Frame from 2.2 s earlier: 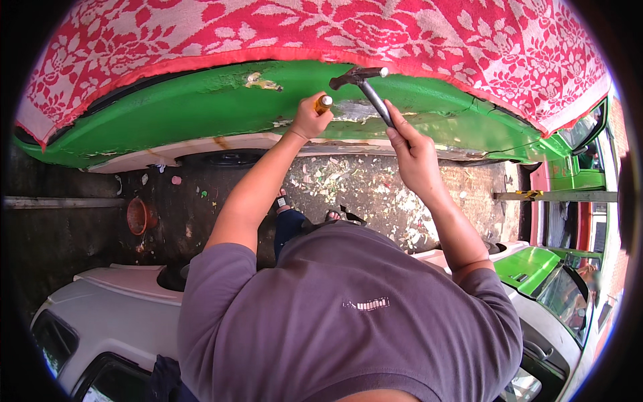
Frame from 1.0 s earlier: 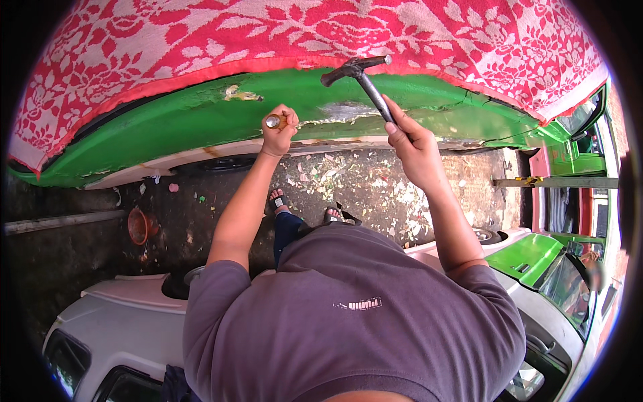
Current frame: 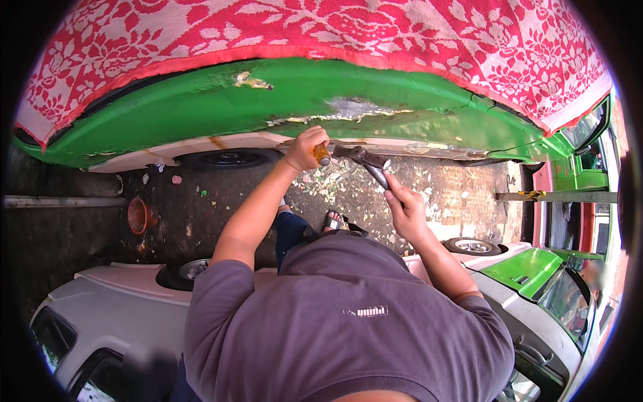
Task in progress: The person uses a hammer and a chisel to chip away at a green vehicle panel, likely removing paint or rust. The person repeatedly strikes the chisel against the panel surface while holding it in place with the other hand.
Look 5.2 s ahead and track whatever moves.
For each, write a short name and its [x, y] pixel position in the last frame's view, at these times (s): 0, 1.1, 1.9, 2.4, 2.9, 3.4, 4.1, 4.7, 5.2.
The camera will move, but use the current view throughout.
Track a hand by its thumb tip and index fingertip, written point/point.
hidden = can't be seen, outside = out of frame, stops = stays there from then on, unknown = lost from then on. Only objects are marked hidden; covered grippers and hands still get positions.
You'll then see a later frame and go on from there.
metal hammer: [374, 170] [379, 158] [366, 181] [361, 185] [360, 175] [375, 168] [371, 178] [358, 167] [359, 157]
chisel with amber handle: [320, 154] [324, 159] [320, 149] [321, 149] [323, 149] [325, 151] [324, 154] [325, 145] [324, 139]
right hand: [386, 193]/[384, 170] [394, 184]/[392, 160] [380, 197]/[374, 180] [378, 198]/[373, 181] [380, 192]/[374, 173] [389, 191]/[385, 171] [388, 197]/[382, 178] [383, 188]/[374, 169] [380, 183]/[373, 161]

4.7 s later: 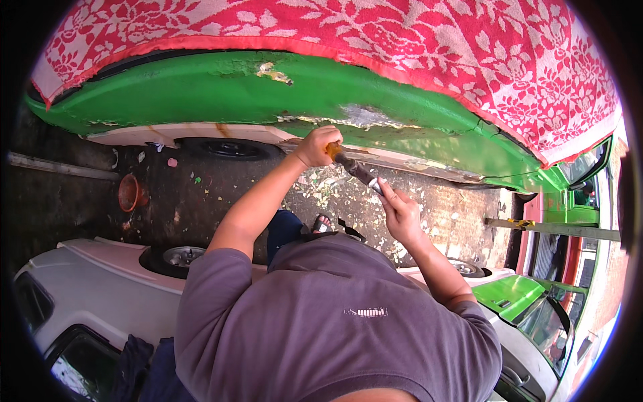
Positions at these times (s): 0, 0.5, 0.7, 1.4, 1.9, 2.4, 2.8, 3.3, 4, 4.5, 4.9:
metal hammer: [364, 176] [366, 166] [364, 169] [378, 164] [385, 164] [378, 143] [399, 134] [401, 140] [370, 165] [379, 168] [401, 156]
chisel with amber handle: [333, 150] [333, 144] [337, 149] [341, 147] [340, 139] [339, 133] [317, 158] [323, 154] [324, 138] [332, 147] [344, 178]
left hand: [337, 152]/[334, 145] [342, 149]/[335, 141] [341, 152]/[338, 143] [345, 148]/[341, 142] [346, 140]/[340, 134] [343, 134]/[339, 129] [322, 157]/[317, 151] [325, 153]/[323, 145] [330, 138]/[325, 132] [330, 145]/[330, 140] [342, 168]/[342, 164]
right hand: [384, 200]/[379, 180] [382, 195]/[379, 172] [382, 197]/[380, 176] [389, 194]/[387, 174] [394, 191]/[395, 171] [393, 173]/[393, 148] [405, 165]/[409, 142] [404, 171]/[408, 150] [377, 192]/[375, 170] [387, 197]/[387, 175] [400, 189]/[406, 168]

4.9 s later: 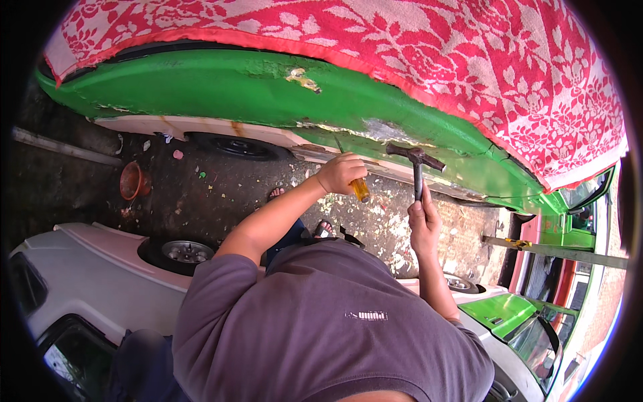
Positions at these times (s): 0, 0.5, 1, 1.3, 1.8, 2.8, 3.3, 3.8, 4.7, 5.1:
metal hammer: [417, 171] [415, 167] [379, 189] [384, 200] [394, 191] [420, 168] [411, 162] [403, 161] [423, 172] [410, 154]
chisel with amber handle: [359, 187] [345, 165] [344, 164] [345, 166] [350, 152] [361, 145] [360, 143] [363, 151] [337, 160] [342, 129]
left hand: [357, 177]/[358, 173] [347, 163]/[346, 157] [347, 164]/[347, 156] [348, 165]/[347, 156] [352, 151]/[351, 145] [361, 145]/[358, 139] [362, 145]/[358, 139] [361, 151]/[360, 144] [340, 158]/[338, 152] [351, 135]/[345, 129]
right hand: [413, 203]/[420, 183] [415, 199]/[420, 178] [391, 214]/[391, 197] [392, 220]/[393, 203] [394, 214]/[397, 195] [413, 197]/[421, 176] [406, 192]/[414, 170] [404, 193]/[410, 173] [420, 203]/[426, 184] [409, 193]/[415, 169]

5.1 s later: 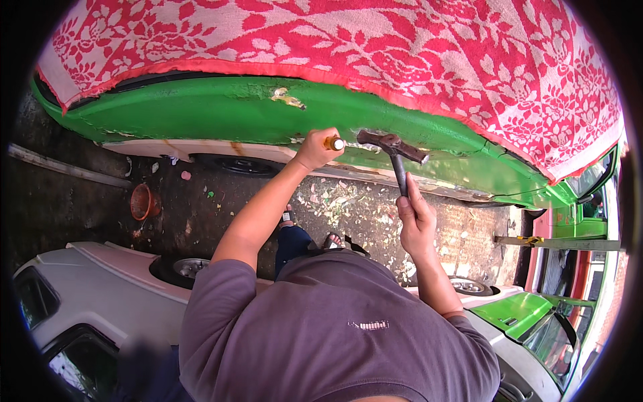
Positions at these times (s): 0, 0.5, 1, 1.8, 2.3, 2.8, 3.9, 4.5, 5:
metal hammer: [397, 161] [371, 148] [364, 133] [373, 122] [366, 133] [353, 118] [387, 153] [381, 151] [358, 149]
chisel with amber handle: [333, 143] [332, 138] [332, 127] [327, 129] [329, 131] [318, 117] [304, 171] [278, 138] [304, 123]
left hand: [342, 148]/[335, 142] [343, 142]/[336, 137] [343, 129]/[337, 128] [339, 129]/[330, 135] [340, 131]/[332, 132] [333, 121]/[325, 126] [323, 163]/[311, 163] [297, 138]/[289, 142] [320, 126]/[310, 132]
right hand: [399, 200]/[403, 175] [387, 186]/[387, 160] [383, 169]/[380, 142] [383, 164]/[380, 135] [386, 168]/[384, 141] [377, 155]/[373, 130] [400, 186]/[401, 166] [391, 187]/[394, 165] [360, 191]/[363, 173]

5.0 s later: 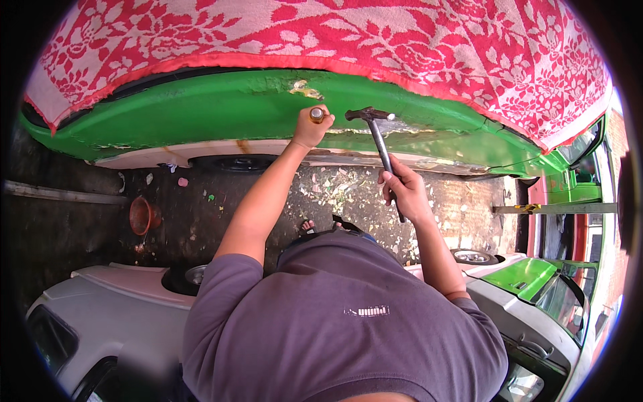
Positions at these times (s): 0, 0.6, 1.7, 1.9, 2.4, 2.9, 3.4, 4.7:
metal hammer: [377, 136] [394, 116] [404, 138] [380, 137] [394, 139] [370, 139] [379, 135] [396, 134]
chisel with amber handle: [316, 115] [334, 122] [340, 130] [337, 132] [334, 131] [336, 129] [338, 128] [330, 164]
left hand: [333, 117]/[324, 123] [348, 123]/[339, 126] [352, 128]/[342, 131] [351, 129]/[341, 132] [348, 129]/[338, 132] [349, 130]/[340, 130] [350, 131]/[342, 129] [339, 159]/[329, 161]
right hand: [384, 175]/[383, 158] [402, 158]/[402, 128] [411, 172]/[411, 147] [401, 168]/[398, 145] [398, 169]/[402, 155] [391, 165]/[387, 143] [395, 165]/[390, 141] [402, 163]/[403, 142]

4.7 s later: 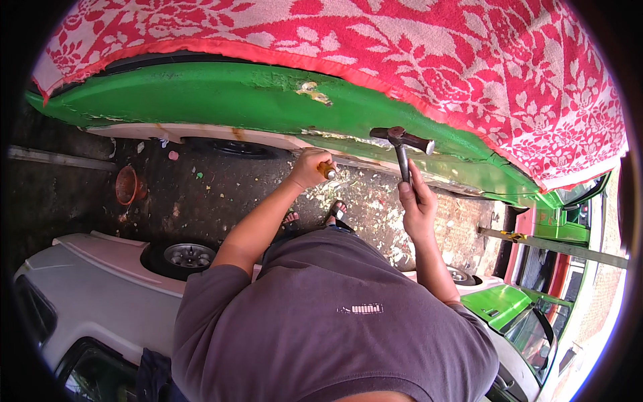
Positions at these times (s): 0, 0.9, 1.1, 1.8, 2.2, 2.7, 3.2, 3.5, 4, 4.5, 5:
metal hammer: [402, 155] [414, 185] [379, 180] [401, 175] [402, 173] [376, 179] [387, 176] [383, 166] [404, 157] [419, 153] [419, 153]
chisel with amber handle: [327, 170] [346, 159] [344, 155] [343, 176] [341, 172] [344, 156] [346, 151] [350, 140] [350, 139] [353, 137] [329, 151]
left hand: [337, 166]/[325, 166] [360, 156]/[348, 157] [359, 146]/[347, 148] [353, 168]/[343, 168] [351, 165]/[341, 164] [355, 152]/[343, 152] [354, 145]/[345, 146] [354, 140]/[348, 139] [359, 138]/[349, 137] [360, 138]/[352, 135] [335, 155]/[329, 150]
right hand: [401, 186]/[407, 164] [407, 213]/[416, 192] [391, 211]/[395, 190] [400, 204]/[407, 182] [399, 203]/[406, 182] [386, 211]/[388, 189] [392, 207]/[396, 185] [392, 196]/[395, 173] [406, 186]/[411, 162] [411, 180]/[418, 157] [414, 182]/[421, 159]

